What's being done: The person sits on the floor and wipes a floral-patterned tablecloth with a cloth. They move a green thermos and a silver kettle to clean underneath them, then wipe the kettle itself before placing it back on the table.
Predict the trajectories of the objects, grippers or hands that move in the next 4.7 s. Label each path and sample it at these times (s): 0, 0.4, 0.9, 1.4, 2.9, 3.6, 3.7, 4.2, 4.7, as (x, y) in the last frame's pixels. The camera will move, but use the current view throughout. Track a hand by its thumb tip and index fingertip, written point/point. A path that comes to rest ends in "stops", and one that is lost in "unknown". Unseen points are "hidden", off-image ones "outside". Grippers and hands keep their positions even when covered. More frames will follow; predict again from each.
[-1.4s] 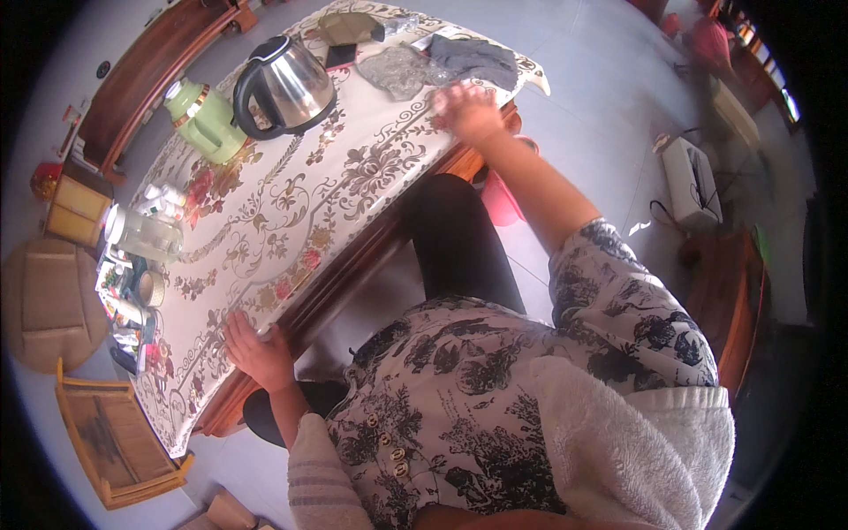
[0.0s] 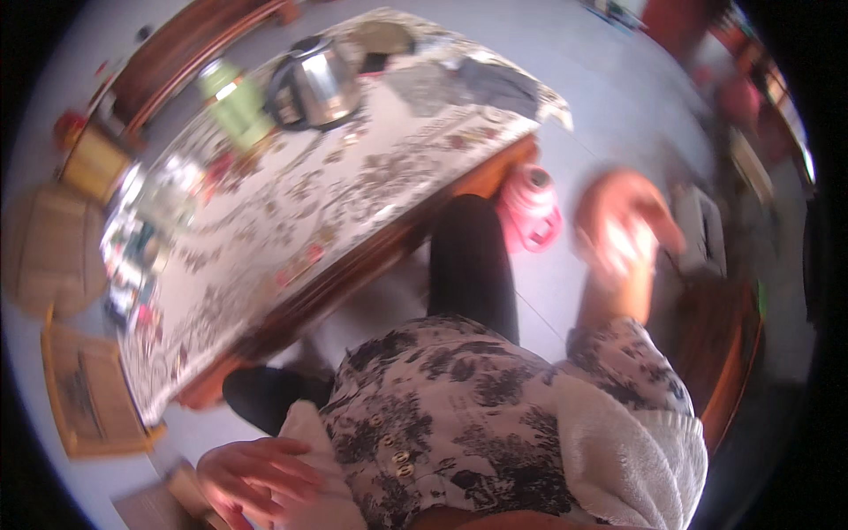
pink and white checked cloth: (623, 244) (684, 412) (656, 168) (408, 279) (448, 151) (407, 174) (409, 174) (382, 139) (382, 139)
left hand: outside/(282, 510) (326, 482)/(338, 439) outside (287, 368)/(281, 355) (251, 286)/(247, 278) (283, 265)/(271, 229) (286, 260)/(272, 228) (288, 265)/(267, 230) (284, 273)/(272, 230)
right hand: (638, 168)/(611, 219) (684, 421)/(649, 440) (679, 118)/(621, 110) (364, 268)/(363, 285) (428, 162)/(429, 152) (386, 200)/(388, 183) (386, 200)/(389, 184) (300, 230)/(291, 201) (362, 330)/(367, 325)

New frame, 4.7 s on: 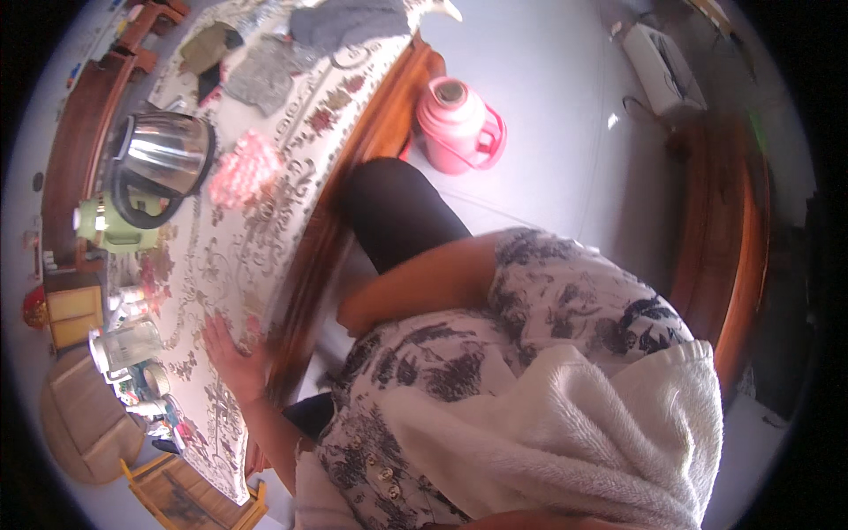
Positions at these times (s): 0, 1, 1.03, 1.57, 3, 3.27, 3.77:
light gray rag: (262, 76) (262, 76) (262, 76) (281, 55) (311, 336) (353, 337) (431, 299)
left hand: (251, 338)/(216, 312) (269, 335)/(224, 313) (268, 334)/(223, 313) (270, 336)/(222, 312) (291, 338)/(293, 323) (342, 341)/(343, 326) (419, 313)/(411, 293)
right hand: (355, 332)/(358, 323) (325, 328)/(326, 327) (302, 300)/(301, 302) (273, 48)/(268, 43) (280, 292)/(280, 330) (345, 303)/(337, 331) (439, 302)/(432, 287)

